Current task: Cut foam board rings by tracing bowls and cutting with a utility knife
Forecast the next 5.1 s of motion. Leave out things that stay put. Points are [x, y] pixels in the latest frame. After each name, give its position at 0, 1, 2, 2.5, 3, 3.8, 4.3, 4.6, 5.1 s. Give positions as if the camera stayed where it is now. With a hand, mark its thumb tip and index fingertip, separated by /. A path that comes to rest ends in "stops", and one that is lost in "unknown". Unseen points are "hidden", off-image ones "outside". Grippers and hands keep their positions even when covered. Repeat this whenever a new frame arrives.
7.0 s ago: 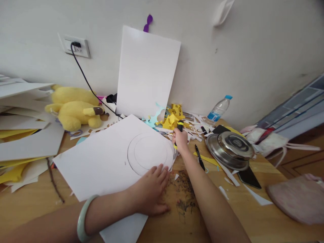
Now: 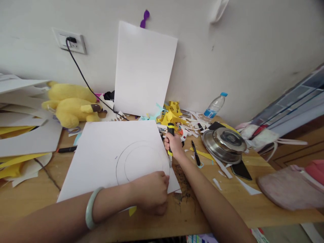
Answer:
white foam board sheet with traced circle: [116, 165] [118, 161] [118, 161] [118, 161] [118, 161] [123, 168] [122, 175] stops
yellow and black utility knife: [171, 138] hidden [165, 132] [163, 132] [160, 131] [170, 138] [168, 143] [166, 143] [161, 142]
left hand: [165, 207]/[159, 195] [165, 184]/[165, 181] [167, 190]/[168, 180] [167, 192]/[168, 180] [167, 191]/[167, 181] [165, 199]/[166, 190] [162, 197]/[163, 191] stops

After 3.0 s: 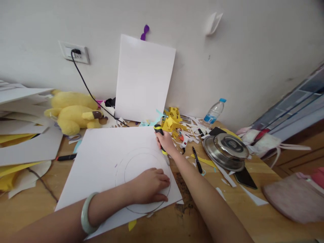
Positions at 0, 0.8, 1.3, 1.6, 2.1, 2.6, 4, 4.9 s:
white foam board sheet with traced circle: [117, 170] [123, 179] [123, 186] stops
yellow and black utility knife: [161, 138] [171, 145] [169, 151] [167, 151] [162, 150] [157, 149] [153, 147] [148, 145]
left hand: [169, 204]/[169, 192] [167, 213]/[168, 203] [164, 210]/[165, 204] [164, 210]/[164, 204] [165, 211]/[165, 204] [164, 213]/[165, 205] [167, 214]/[165, 206] [167, 217]/[165, 207]
right hand: [156, 135]/[158, 138] [166, 138]/[168, 140] [164, 147]/[166, 151] [161, 147]/[164, 151] [157, 146]/[159, 150] [152, 145]/[154, 149] [147, 145]/[148, 147] [141, 144]/[143, 145]

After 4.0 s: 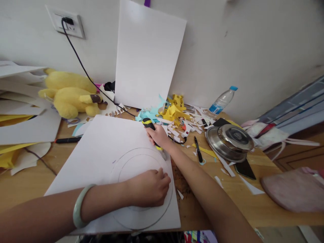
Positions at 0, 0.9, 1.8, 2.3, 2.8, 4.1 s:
yellow and black utility knife: [153, 134] [147, 131] [137, 131] [140, 119] [174, 140] [178, 151]
left hand: [164, 195]/[162, 188] [163, 197]/[161, 189] [163, 197]/[162, 190] [163, 196]/[160, 189] [153, 168]/[148, 164] [155, 158]/[150, 145]
right hand: [146, 130]/[148, 133] [140, 129]/[143, 131] [129, 129]/[130, 129] [132, 116]/[133, 115] [171, 141]/[171, 138] [164, 152]/[168, 143]

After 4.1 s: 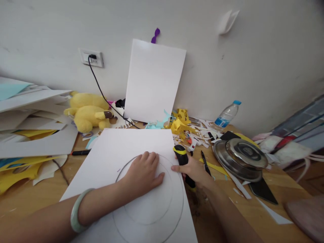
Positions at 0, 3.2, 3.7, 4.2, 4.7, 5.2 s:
white foam board sheet with traced circle: [132, 179] [137, 142] [70, 118] [80, 121] stops
yellow and black utility knife: [185, 166] hidden [190, 156] [191, 159] [194, 154] [195, 154]
white foam board disc: [149, 196] hidden [165, 162] [160, 167] [161, 183] [162, 184]
left hand: [162, 173]/[157, 159] [137, 123]/[148, 109] [126, 115]/[126, 111] [161, 157]/[159, 145] [157, 161]/[154, 150] [172, 203]/[176, 169]

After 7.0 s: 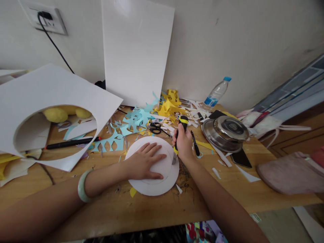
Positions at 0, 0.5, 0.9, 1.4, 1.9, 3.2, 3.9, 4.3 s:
yellow and black utility knife: [180, 134] [175, 134] [174, 132] [171, 132] [170, 131] [164, 127] [161, 127] [161, 127]
right hand: [180, 123]/[178, 132] [174, 123]/[173, 132] [172, 121]/[171, 130] [168, 121]/[168, 129] [168, 120]/[168, 129] [160, 117]/[162, 124] [156, 117]/[158, 124] [155, 117]/[157, 124]

